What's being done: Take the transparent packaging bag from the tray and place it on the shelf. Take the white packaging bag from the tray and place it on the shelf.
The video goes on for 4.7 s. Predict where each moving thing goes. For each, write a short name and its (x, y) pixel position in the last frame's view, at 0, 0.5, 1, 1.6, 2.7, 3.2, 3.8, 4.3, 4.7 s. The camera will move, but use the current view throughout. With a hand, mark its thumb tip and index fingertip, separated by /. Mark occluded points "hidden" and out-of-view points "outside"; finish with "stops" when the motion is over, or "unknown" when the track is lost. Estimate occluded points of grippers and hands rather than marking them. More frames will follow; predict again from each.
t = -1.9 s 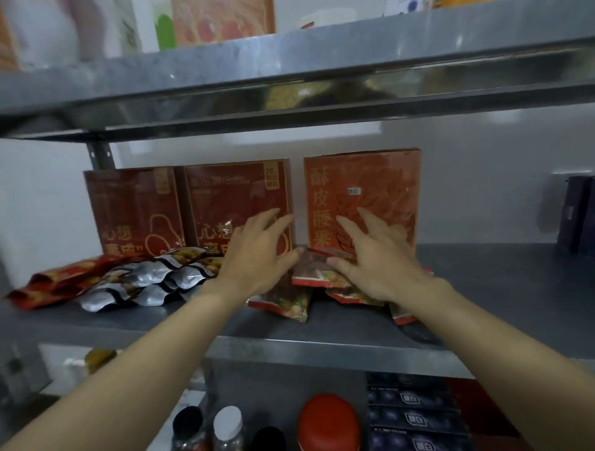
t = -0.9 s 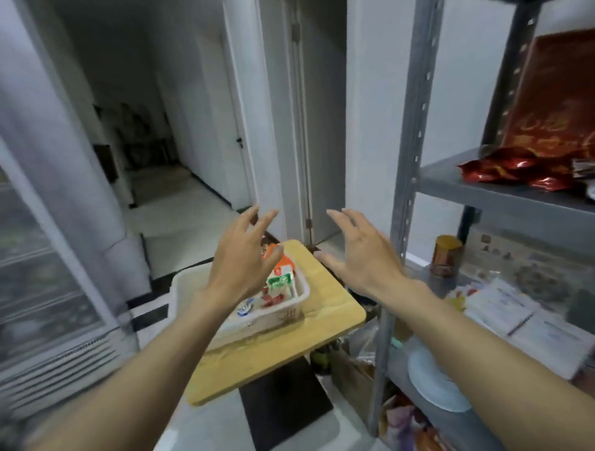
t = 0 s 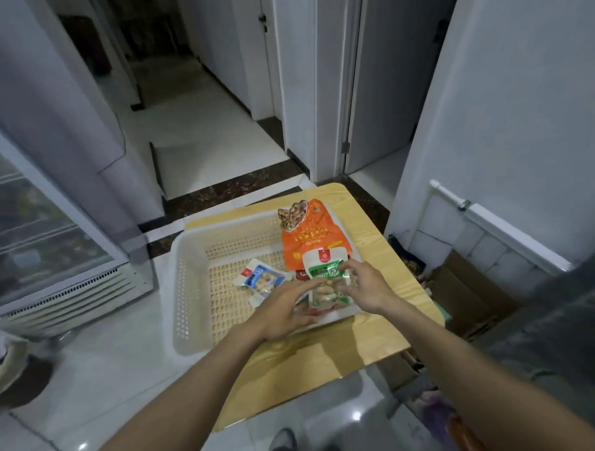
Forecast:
red and white peanut packet: (314, 313) (317, 284) (317, 271) (433, 341) hidden hidden hidden hidden hidden
green and white peanut packet: (328, 277) (325, 258) (341, 250) (526, 369) hidden hidden hidden hidden hidden
left hand: (319, 317)/(326, 276) (308, 275)/(310, 264) (303, 242)/(300, 242) (430, 353)/(434, 301) unknown
right hand: (337, 287)/(338, 270) (333, 270)/(330, 264) (330, 255)/(329, 247) (509, 360)/(529, 339) unknown

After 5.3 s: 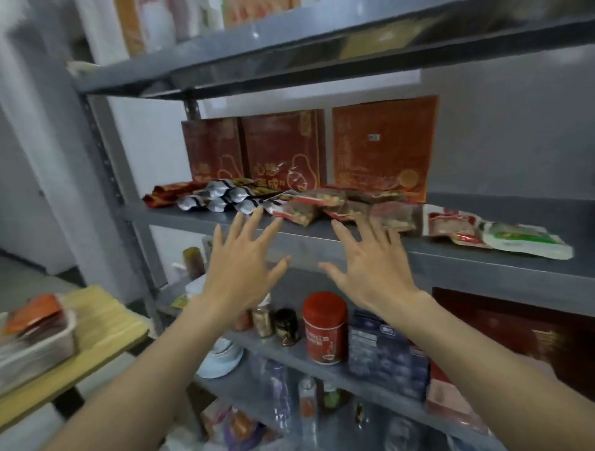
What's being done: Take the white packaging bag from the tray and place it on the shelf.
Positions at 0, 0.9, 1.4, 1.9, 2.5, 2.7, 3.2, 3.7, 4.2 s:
left hand: (291, 254)/(280, 212) outside outside outside outside outside outside outside outside
right hand: (319, 257)/(335, 212) outside outside outside (2, 375)/(3, 364) (5, 373)/(3, 360) outside outside (5, 329)/(2, 320)

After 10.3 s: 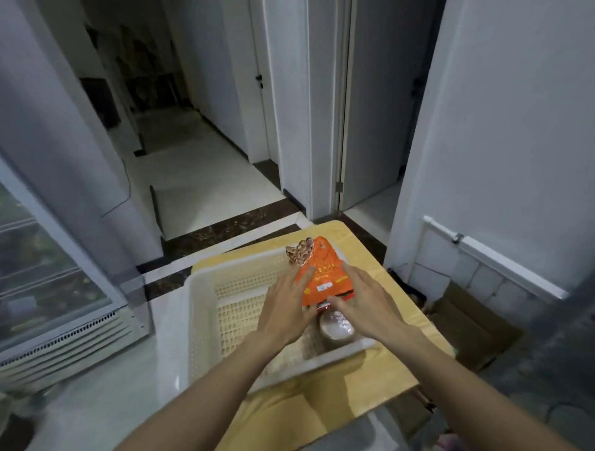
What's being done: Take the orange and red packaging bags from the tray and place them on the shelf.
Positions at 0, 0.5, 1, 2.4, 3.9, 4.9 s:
orange nut bag: (319, 269) (319, 269) (315, 238) (284, 238) (284, 244) outside
red nut bag with cat picture: (337, 299) (337, 299) (337, 299) (324, 270) (366, 225) hidden
left hand: (319, 302)/(312, 264) (305, 306)/(315, 290) (297, 231)/(309, 226) (291, 250)/(283, 239) (288, 252)/(276, 239) unknown
right hand: (327, 293)/(341, 258) (328, 288)/(339, 266) (351, 251)/(362, 221) (318, 272)/(336, 257) (363, 238)/(371, 227) unknown

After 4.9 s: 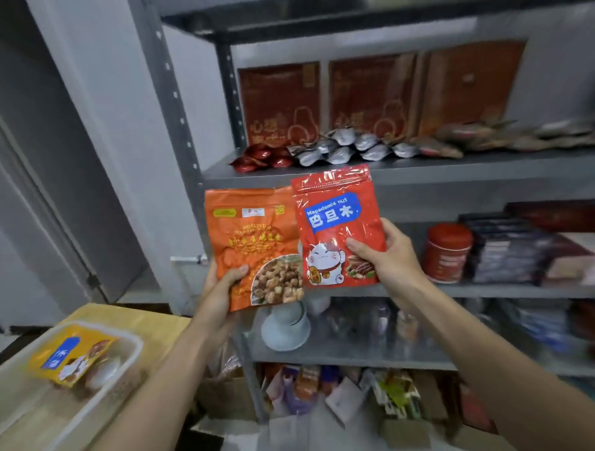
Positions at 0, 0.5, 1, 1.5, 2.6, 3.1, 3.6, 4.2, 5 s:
orange nut bag: (255, 246) (569, 183) outside outside (548, 92) (546, 91) (549, 90) (568, 86) (568, 86)
red nut bag with cat picture: (339, 226) outside outside outside outside outside outside outside outside
left hand: (249, 267)/(240, 244) (538, 209)/(529, 187) outside outside/(577, 73) (543, 103)/(531, 96) (539, 107)/(528, 101) (542, 113)/(522, 112) (545, 113)/(515, 107) (474, 161)/(456, 120)
right hand: (344, 240)/(354, 223) outside outside outside outside outside outside outside (492, 165)/(489, 114)

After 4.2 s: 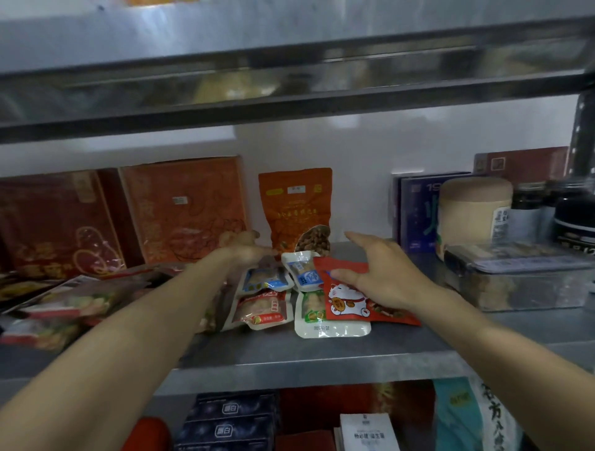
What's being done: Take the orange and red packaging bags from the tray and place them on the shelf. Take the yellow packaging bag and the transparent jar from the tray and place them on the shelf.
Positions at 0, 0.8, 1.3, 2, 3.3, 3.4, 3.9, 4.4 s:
left hand: (277, 245)/(259, 232) outside unknown
right hand: (328, 268)/(343, 226) outside unknown

